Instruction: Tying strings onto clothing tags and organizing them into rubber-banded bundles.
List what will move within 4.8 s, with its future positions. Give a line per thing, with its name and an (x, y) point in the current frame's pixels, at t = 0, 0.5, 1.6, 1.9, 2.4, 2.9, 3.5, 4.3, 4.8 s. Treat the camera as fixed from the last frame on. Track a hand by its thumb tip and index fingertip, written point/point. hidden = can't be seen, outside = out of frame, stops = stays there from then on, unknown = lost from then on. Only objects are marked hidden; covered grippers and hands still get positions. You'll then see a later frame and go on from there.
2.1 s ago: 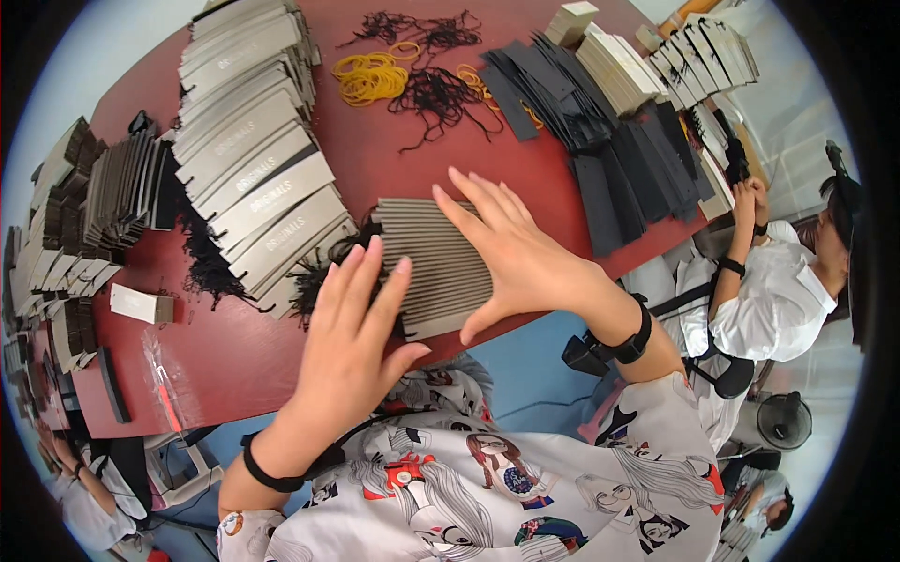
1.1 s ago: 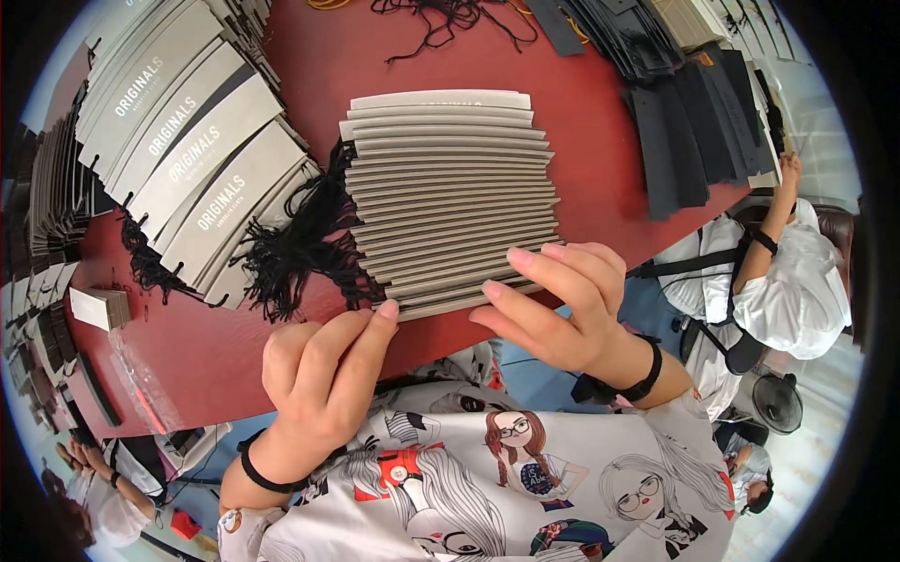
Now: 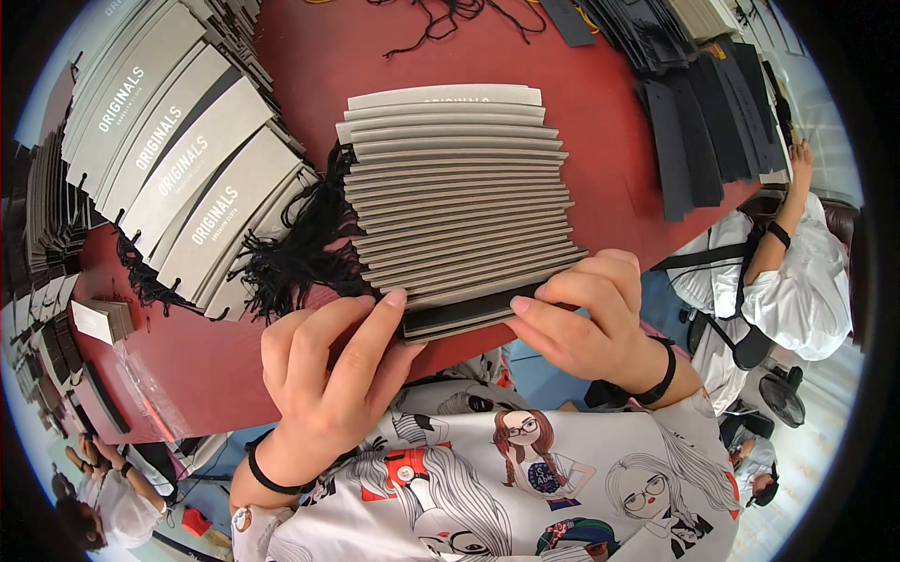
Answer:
left hand: (400, 341)/(396, 298) (392, 338)/(397, 314) (381, 343)/(383, 294) (378, 338)/(377, 288) (393, 328)/(369, 269) (395, 335)/(375, 275) (407, 337)/(378, 261) (372, 331)/(360, 228) (373, 332)/(366, 233)
right hand: (515, 314)/(514, 305) (510, 307)/(511, 294) (492, 325)/(487, 291) (493, 325)/(490, 292) (498, 325)/(479, 279) (498, 318)/(476, 260) (496, 320)/(471, 260) (495, 325)/(462, 247) (493, 323)/(455, 222)

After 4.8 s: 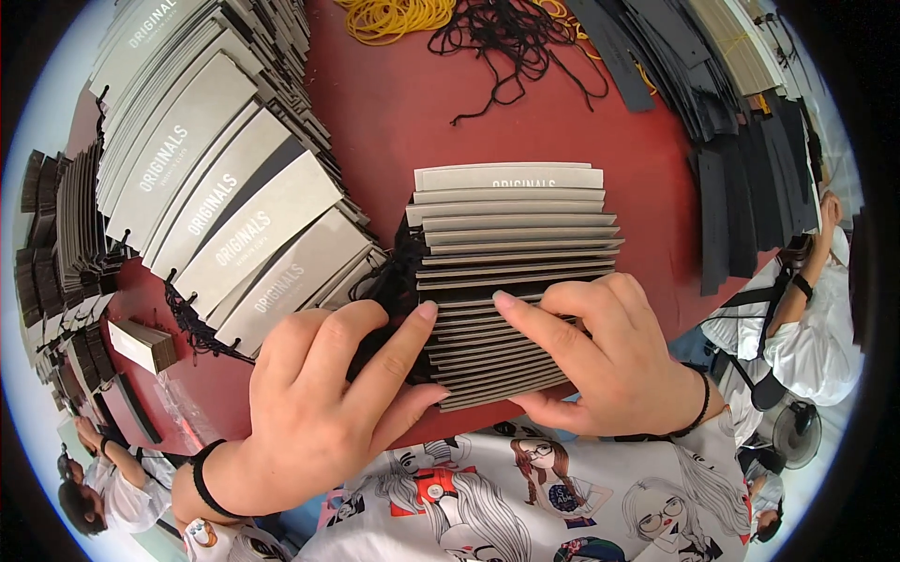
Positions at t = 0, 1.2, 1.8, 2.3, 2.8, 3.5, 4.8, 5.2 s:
stack of grey tags with black strings: (512, 284) (510, 280) (509, 282) (507, 281) (507, 289) (508, 297) (506, 310) (504, 325)
single grey ORIGINALS tag: hidden hidden hidden (508, 160) (508, 160) (508, 160) (508, 160) (507, 188)
left hand: (425, 393)/(427, 312) (432, 376)/(436, 260) (429, 374)/(437, 247) (425, 364)/(424, 238) (396, 232)/(423, 193) (410, 243)/(433, 214) (405, 249)/(431, 228) (409, 227)/(441, 190)
right hand: (533, 387)/(510, 305) (525, 392)/(507, 298) (529, 392)/(508, 289) (527, 390)/(506, 283) (527, 394)/(500, 296) (531, 391)/(508, 265) (532, 403)/(512, 286) (536, 404)/(507, 282)

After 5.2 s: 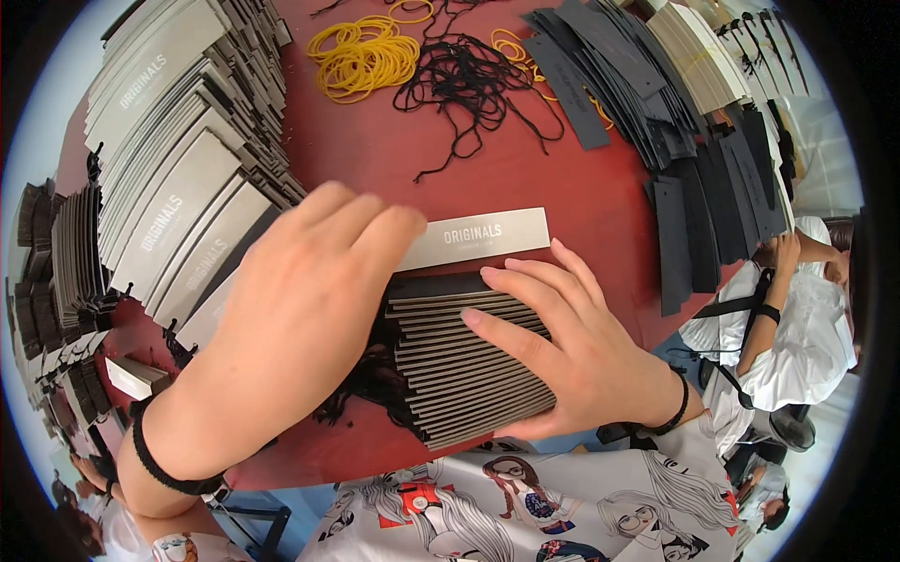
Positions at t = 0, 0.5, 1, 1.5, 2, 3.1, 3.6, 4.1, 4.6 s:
stack of grey tags with black strings: (471, 358) (468, 353) (467, 351) (467, 346) (462, 339) (485, 326) (484, 331) stops
single grey ORIGINALS tag: (467, 236) (481, 237) (168, 90) (140, 128) (140, 128) hidden hidden hidden hidden
left hand: (379, 276)/(406, 242) (412, 255)/(418, 230) (105, 122)/(108, 116) (341, 370)/(302, 289) (413, 411)/(386, 347) (396, 433)/(414, 411) (403, 444)/(421, 426) (393, 420)/(412, 406) (401, 422)/(409, 413)
right hand: (507, 428)/(469, 321) (501, 414)/(470, 310) (498, 400)/(469, 303) (504, 385)/(469, 289) (498, 396)/(471, 269) (510, 399)/(503, 401) (498, 416)/(499, 414) stops

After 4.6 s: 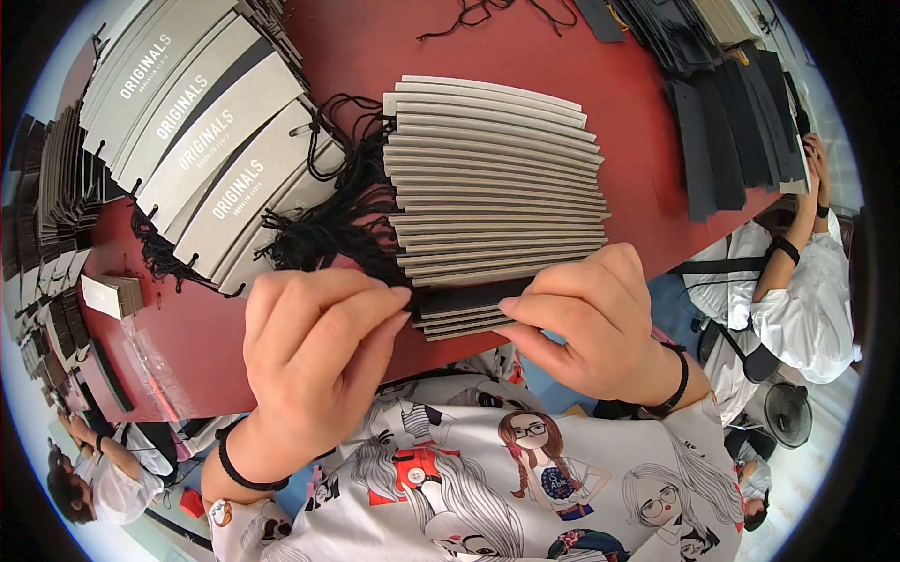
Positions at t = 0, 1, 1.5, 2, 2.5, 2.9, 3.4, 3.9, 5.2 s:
left hand: (388, 318)/(398, 295) (369, 274)/(383, 250) (377, 295)/(391, 276) (368, 268)/(380, 236) (373, 275)/(388, 252) (369, 245)/(387, 213) (376, 269)/(394, 241) (372, 229)/(386, 195) (362, 227)/(370, 197)
right hand: (511, 325)/(514, 311) (508, 328)/(502, 296) (518, 311)/(505, 281) (515, 330)/(498, 286) (512, 314)/(497, 281) (514, 315)/(499, 281) (513, 318)/(498, 273) (514, 329)/(499, 250) (506, 335)/(486, 235)

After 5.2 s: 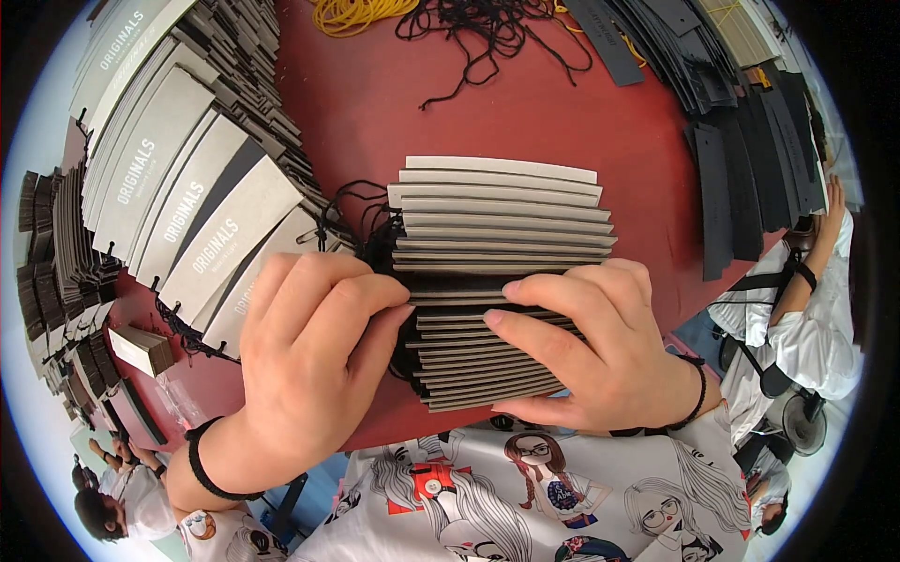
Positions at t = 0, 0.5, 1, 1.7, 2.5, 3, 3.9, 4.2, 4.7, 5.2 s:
stack of grey tags with black strings: (499, 281) (499, 282) (501, 283) (497, 283) (491, 284) (492, 283) (492, 297) (494, 301) (497, 311) (493, 304)
left hand: (382, 309)/(388, 292) (377, 281)/(383, 254) (372, 268)/(389, 236) (378, 278)/(401, 253) (380, 258)/(392, 238) (384, 213)/(401, 172) (367, 222)/(399, 176) (392, 191)/(420, 159) (377, 243)/(417, 197) (379, 239)/(423, 183)
right hand: (520, 399)/(501, 322) (517, 402)/(494, 314) (516, 404)/(488, 316) (517, 402)/(493, 310) (512, 404)/(490, 308) (506, 398)/(485, 280) (511, 399)/(487, 277) (512, 398)/(485, 279) (515, 399)/(492, 286) (535, 382)/(490, 222)

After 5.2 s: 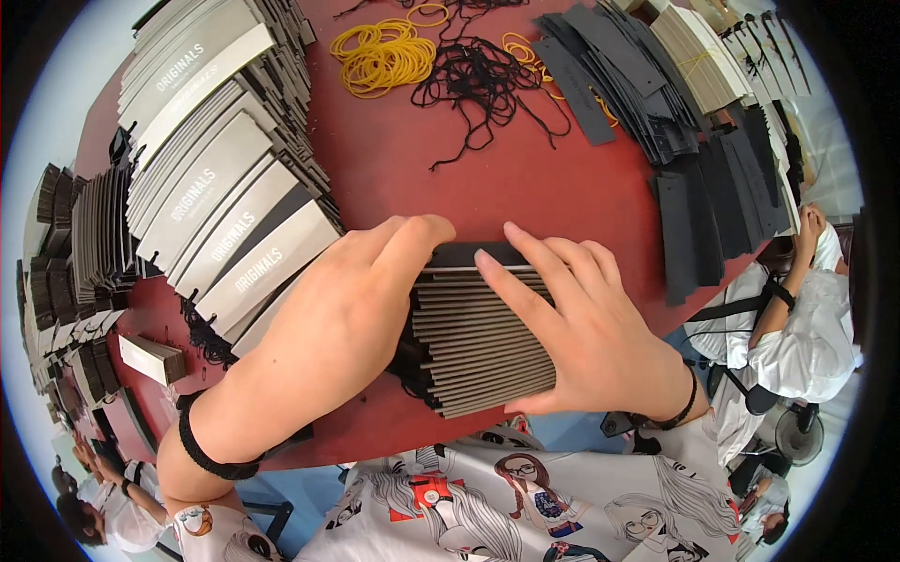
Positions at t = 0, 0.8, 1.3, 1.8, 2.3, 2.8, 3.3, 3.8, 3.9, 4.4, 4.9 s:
stack of grey tags with black strings: (485, 330) (510, 391) (464, 332) (461, 339) (458, 334) (488, 366) (469, 401) (475, 380) (440, 413) (433, 381) (443, 353)
left hand: (394, 275)/(432, 231) (510, 395)/(172, 265) (380, 380)/(367, 281) (488, 383)/(400, 277) (487, 397)/(385, 256) (470, 399)/(359, 249) (325, 404)/(323, 347) (458, 474)/(296, 354) (475, 495)/(266, 350) (500, 457)/(324, 309) (495, 411)/(330, 300)
right hand: (521, 401)/(484, 264) (605, 412)/(541, 219) (505, 378)/(451, 263) (496, 381)/(445, 262) (498, 365)/(446, 250) (525, 410)/(471, 279) (507, 431)/(440, 320) (505, 422)/(455, 299) (477, 433)/(423, 312) (414, 434)/(427, 272) (419, 387)/(391, 283)

